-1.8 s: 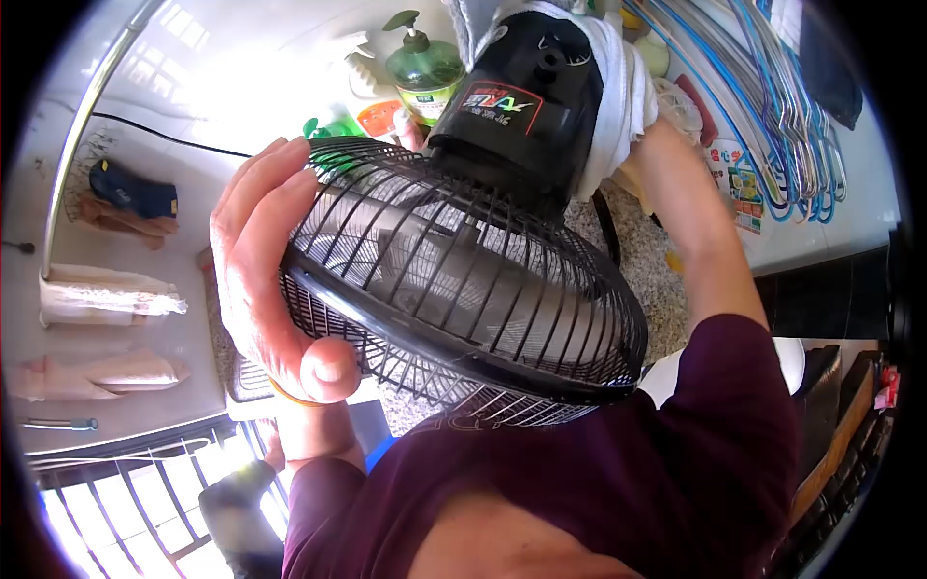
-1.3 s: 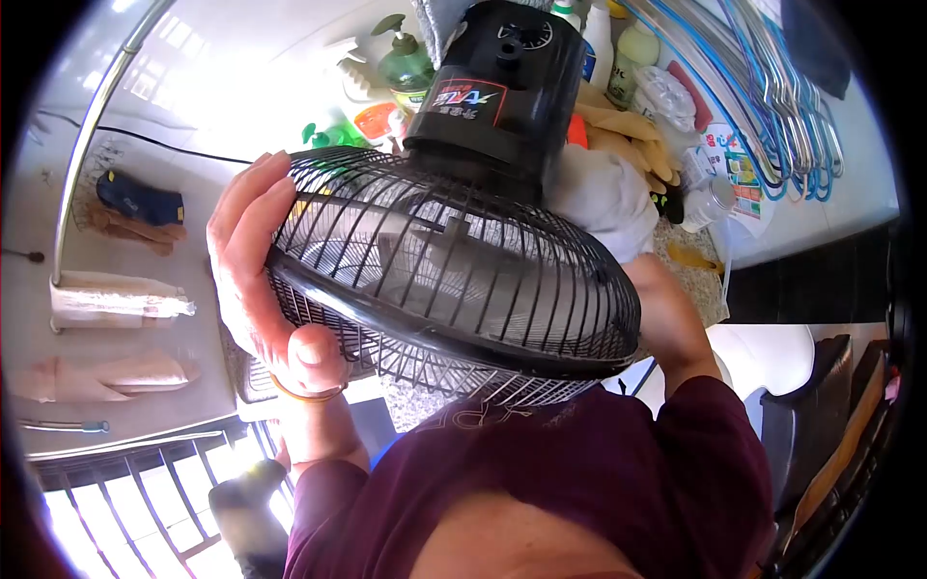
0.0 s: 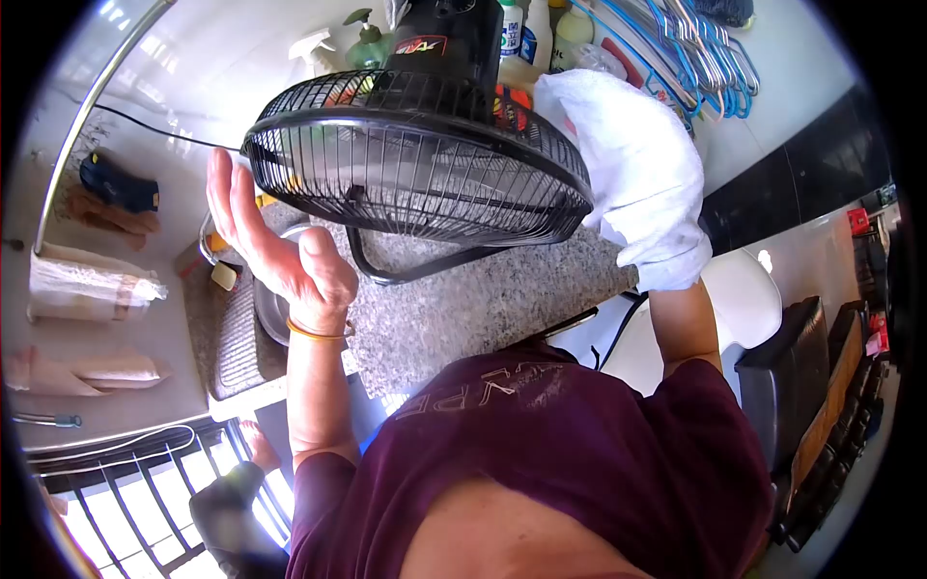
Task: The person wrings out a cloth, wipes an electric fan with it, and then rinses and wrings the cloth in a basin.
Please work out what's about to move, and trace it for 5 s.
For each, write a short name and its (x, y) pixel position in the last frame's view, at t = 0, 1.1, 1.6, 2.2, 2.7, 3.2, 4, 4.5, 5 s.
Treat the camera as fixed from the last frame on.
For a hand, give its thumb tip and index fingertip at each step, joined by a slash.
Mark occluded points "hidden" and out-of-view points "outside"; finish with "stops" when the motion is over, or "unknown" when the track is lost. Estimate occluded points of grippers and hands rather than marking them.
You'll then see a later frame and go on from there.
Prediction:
black electric fan: (423, 148) (331, 170) (351, 185) (390, 172) (424, 155) (420, 147) (412, 136) (410, 139) (369, 142)
white cloth: (637, 174) (579, 270) (560, 307) (608, 255) (615, 181) (593, 138) (606, 240) (576, 106) (552, 168)
left hand: (322, 224)/(234, 154) (477, 262)/(454, 139) (496, 254)/(455, 172) (414, 265)/(373, 208) (539, 252)/(497, 155) (511, 257)/(493, 188) (548, 254)/(509, 167) (546, 247)/(509, 162) (542, 245)/(507, 166)
right hand: (584, 130)/(575, 88) (479, 181)/(465, 142) (479, 196)/(462, 178) (559, 211)/(547, 186) (527, 190)/(505, 122) (520, 162)/(502, 89) (561, 198)/(562, 139) (493, 145)/(431, 84) (489, 155)/(438, 107)

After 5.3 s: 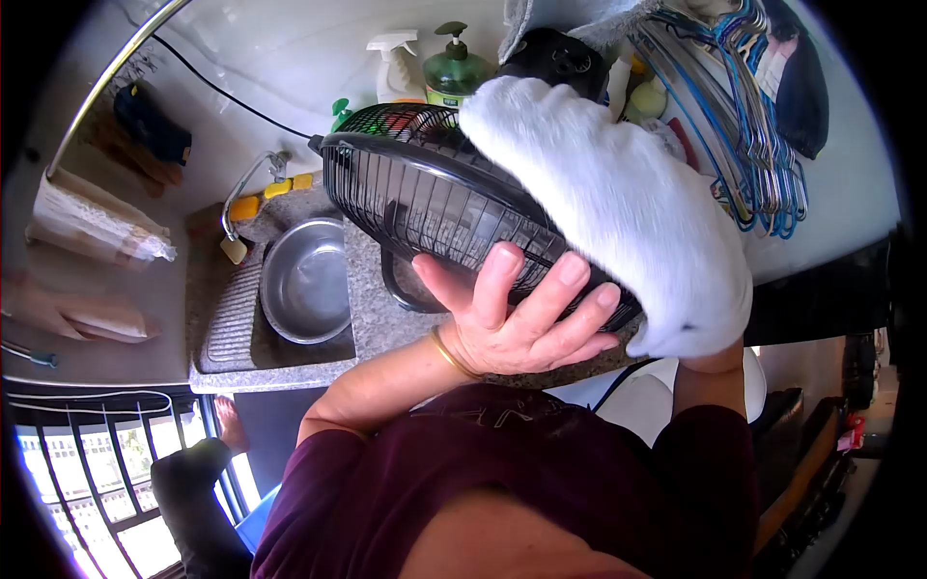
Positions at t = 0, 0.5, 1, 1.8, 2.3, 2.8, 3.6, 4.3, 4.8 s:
black electric fan: (471, 200) (494, 199) (493, 200) (499, 203) (494, 205) (497, 196) (497, 213) (512, 197) (501, 194)
white cloth: (630, 210) (638, 173) (601, 127) (547, 112) (506, 104) (544, 93) (506, 87) (648, 108) (749, 484)
left hand: (606, 336)/(610, 277) (610, 326)/(618, 275) (607, 318)/(617, 281) (536, 296)/(475, 161) (517, 295)/(495, 173) (517, 310)/(490, 176) (529, 303)/(499, 183) (536, 285)/(474, 151) (486, 373)/(489, 341)
right hand: (441, 253)/(529, 230) (521, 264)/(481, 130) (522, 148)/(479, 81) unknown

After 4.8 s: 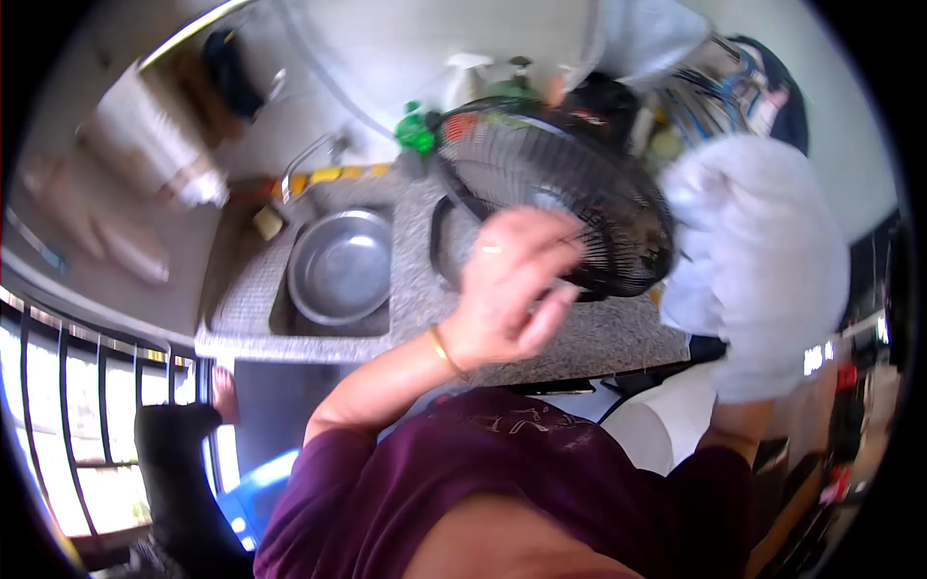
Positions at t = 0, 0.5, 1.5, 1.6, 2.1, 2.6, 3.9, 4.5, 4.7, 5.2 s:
white cloth: (756, 261) (516, 376) (341, 193) (349, 181) (409, 150) (434, 138) (413, 143) (411, 138) (422, 136) (421, 140)
left hand: (563, 279)/(574, 244) (513, 336)/(519, 290) (361, 157)/(334, 121) (385, 159)/(369, 118) (460, 114)/(483, 101) (476, 133)/(493, 121) (441, 136)/(451, 103) (450, 117)/(459, 86) (442, 117)/(447, 83) (448, 127)/(455, 91)
right hand: (705, 180)/(701, 154) (449, 422)/(433, 411) (586, 185)/(619, 134) (583, 194)/(623, 137) (588, 207)/(629, 139) (580, 214)/(631, 140) (589, 205)/(646, 140) (581, 210)/(644, 141) stops

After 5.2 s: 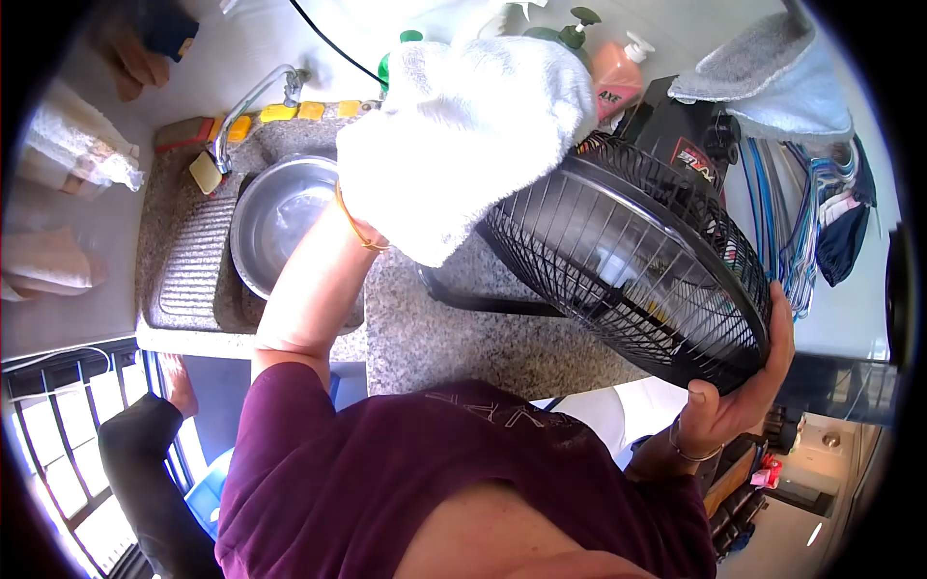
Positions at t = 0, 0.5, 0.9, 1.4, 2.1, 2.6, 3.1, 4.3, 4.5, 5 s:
black electric fan: (630, 253) (648, 263) (624, 242) (619, 241) (625, 249) (626, 245) (628, 244) (614, 241) (620, 244) (615, 259)
white cloth: (461, 142) (499, 175) (407, 132) (401, 128) (428, 174) (421, 182) (443, 181) (450, 223) (441, 225) (382, 252)
left hand: (516, 129)/(550, 68) (536, 138)/(580, 82) (474, 124)/(496, 73) (459, 108)/(446, 82) (483, 130)/(501, 100) (502, 146)/(502, 113) (484, 157)/(494, 113) (486, 159)/(515, 163) (504, 184)/(502, 166) (427, 234)/(408, 203)
right hand: (698, 386)/(788, 296) (695, 392)/(787, 298) (706, 385)/(787, 295) (705, 386)/(787, 302) (701, 384)/(786, 296) (707, 385)/(789, 294) (697, 387)/(787, 291) (707, 384)/(788, 297) (722, 368)/(790, 292) (716, 354)/(783, 296)

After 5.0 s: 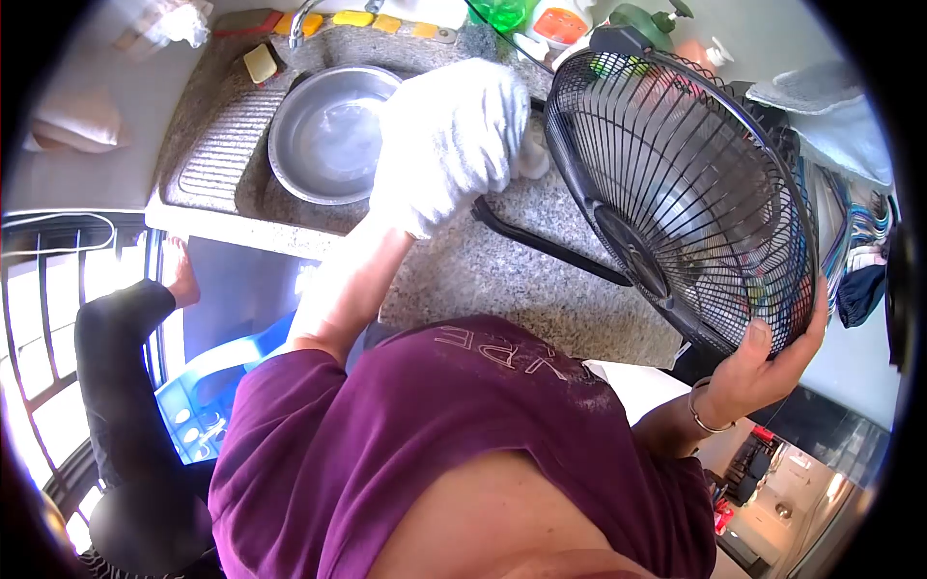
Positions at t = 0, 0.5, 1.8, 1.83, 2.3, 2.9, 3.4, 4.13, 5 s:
black electric fan: (684, 203) (687, 202) (685, 187) (682, 188) (684, 188) (694, 203) (690, 201) (695, 196) (687, 222)
white cloth: (452, 142) (436, 143) (509, 120) (509, 123) (501, 131) (504, 152) (505, 155) (507, 140) (460, 217)
left hand: (503, 135)/(492, 103) (474, 148)/(477, 157) (577, 67)/(591, 69) (571, 69)/(588, 71) (567, 114)/(571, 87) (569, 130)/(555, 107) (606, 161)/(597, 142) (583, 123)/(575, 106) (518, 209)/(515, 185)
right hand: (761, 318)/(823, 278) (765, 314)/(823, 276) (769, 324)/(823, 288) (766, 318)/(821, 285) (772, 319)/(827, 290) (782, 322)/(827, 278) (779, 313)/(827, 275) (779, 314)/(828, 273) (774, 289)/(823, 276)

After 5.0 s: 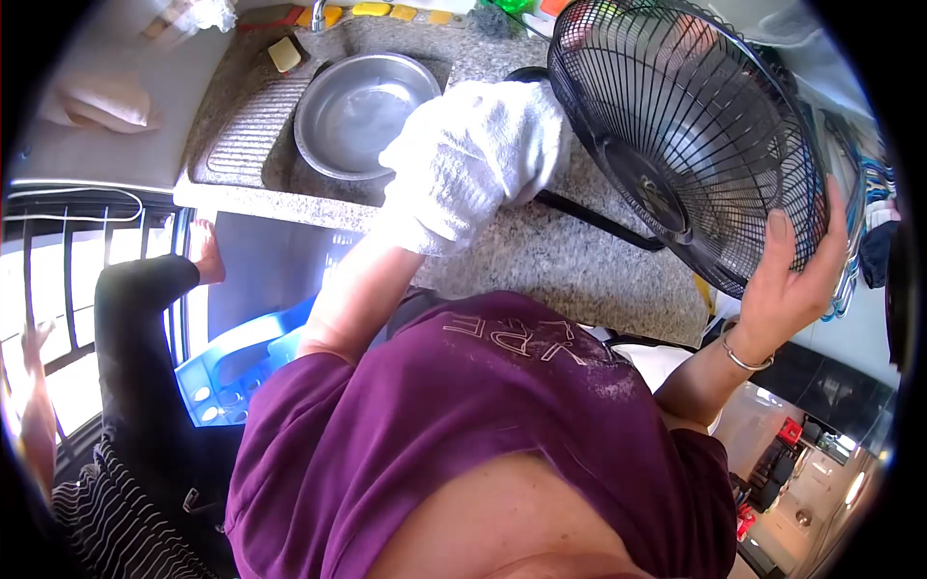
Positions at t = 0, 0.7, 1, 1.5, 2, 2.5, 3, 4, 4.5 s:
black electric fan: (688, 145) (693, 157) (697, 152) (695, 143) (670, 175) stops
white cloth: (471, 159) (522, 153) (530, 133) (516, 163) (491, 228) (391, 235) (521, 256) (450, 224) (436, 206)
left hand: (526, 150)/(522, 127) (547, 149)/(547, 139) (565, 148)/(567, 131) (543, 183)/(545, 148) (563, 252)/(575, 215) (507, 206)/(480, 156) (517, 254)/(546, 222) (443, 227)/(425, 173) (439, 193)/(418, 153)
right hand: (785, 197)/(830, 178) (775, 192)/(819, 156) (776, 198)/(820, 154) (784, 189)/(820, 148) (640, 367)/(660, 336) (591, 328)/(594, 300) (600, 265)/(588, 255) (447, 223)/(440, 180) (443, 191)/(432, 155)

